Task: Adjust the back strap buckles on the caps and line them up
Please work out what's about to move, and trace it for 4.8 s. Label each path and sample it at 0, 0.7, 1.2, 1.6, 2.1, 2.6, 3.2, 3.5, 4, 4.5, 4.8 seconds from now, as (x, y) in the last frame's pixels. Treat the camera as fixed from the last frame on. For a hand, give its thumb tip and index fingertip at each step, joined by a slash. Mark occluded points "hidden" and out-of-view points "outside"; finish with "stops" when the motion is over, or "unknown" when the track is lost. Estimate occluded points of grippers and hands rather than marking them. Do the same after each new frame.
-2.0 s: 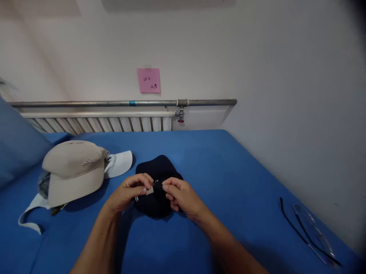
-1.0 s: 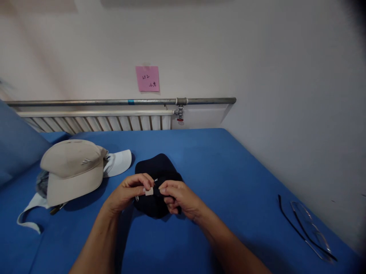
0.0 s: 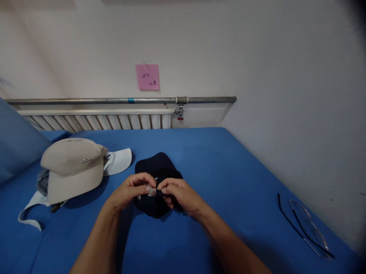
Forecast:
dark navy cap: (158, 183) (156, 183) (155, 183) (154, 187) (159, 185) (160, 183) (157, 187) (155, 193) (156, 192) (159, 191) (159, 192)
left hand: (153, 188)/(154, 187) (143, 182)/(144, 180) (143, 182)/(142, 178) (142, 182)/(135, 184) (143, 185)/(137, 187) (138, 186)/(135, 189) (125, 199)/(125, 212) (106, 201)/(108, 212) (126, 194)/(126, 200) (157, 204)/(159, 195) (157, 202)/(158, 195)
right hand: (164, 190)/(159, 192) (174, 190)/(169, 186) unknown

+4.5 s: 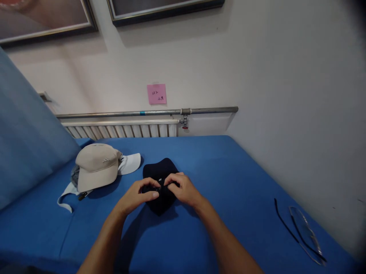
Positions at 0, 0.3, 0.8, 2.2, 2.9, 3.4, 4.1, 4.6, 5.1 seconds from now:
left hand: (157, 193)/(160, 188) (158, 193)/(159, 189) (157, 193)/(159, 189) (160, 192)/(161, 188) (156, 189)/(157, 189) (157, 187)/(154, 185) (161, 184)/(159, 187) stops
right hand: (171, 184)/(165, 188) (170, 184)/(164, 188) (169, 184)/(163, 187) (168, 184)/(166, 189) (160, 189)/(159, 183) (169, 174)/(172, 177) (167, 178)/(169, 179) (166, 180)/(165, 183) (168, 177)/(168, 179)

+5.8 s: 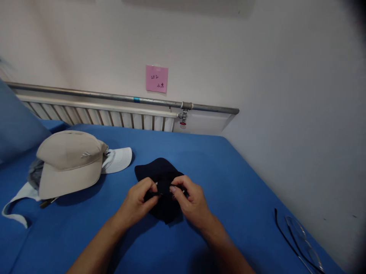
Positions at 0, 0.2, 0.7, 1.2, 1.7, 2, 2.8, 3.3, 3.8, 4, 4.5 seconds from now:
dark navy cap: (162, 189) (162, 186) (162, 187) (162, 189) (161, 194) (161, 196) (159, 192) (156, 197) (155, 199) stops
left hand: (156, 194)/(154, 196) (151, 191)/(151, 193) (152, 189)/(149, 196) (156, 191)/(161, 190) (162, 195)/(162, 201) (158, 203)/(158, 204) (158, 212)/(159, 206) (160, 205)/(166, 198) (159, 206)/(165, 190) (160, 199)/(164, 191) (161, 201)/(163, 194)
right hand: (173, 187)/(171, 188) (171, 192)/(170, 194) (174, 190)/(174, 193) (175, 189)/(175, 191) (172, 184)/(174, 186) (174, 185)/(176, 186) (172, 197)/(170, 199) (171, 185)/(174, 186) (169, 188)/(168, 186) (169, 189)/(167, 190) (170, 200)/(177, 208)

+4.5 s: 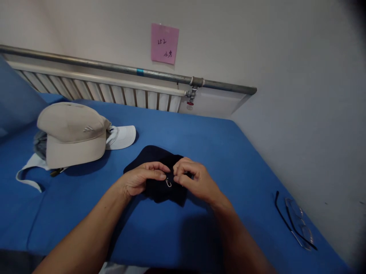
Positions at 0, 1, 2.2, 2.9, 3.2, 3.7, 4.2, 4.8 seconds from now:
left hand: (166, 177)/(168, 171) (169, 184)/(168, 175) (166, 180)/(170, 176) (167, 183)/(171, 177) (168, 185)/(172, 179) (167, 184)/(169, 179) (155, 182)/(161, 178) (161, 177)/(163, 178)
right hand: (176, 176)/(184, 184) (172, 184)/(180, 190) (180, 191)/(181, 192) (177, 193)/(180, 196) (178, 191)/(180, 193) (179, 183)/(177, 182) (189, 185)/(178, 185) (192, 179)/(186, 184)

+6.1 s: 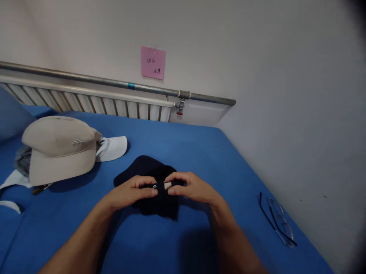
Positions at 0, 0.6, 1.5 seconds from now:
left hand: (159, 191)/(154, 196) (159, 184)/(150, 195) (152, 182)/(148, 187)
right hand: (168, 190)/(164, 188) (161, 193)/(160, 189) (167, 182)/(156, 176)

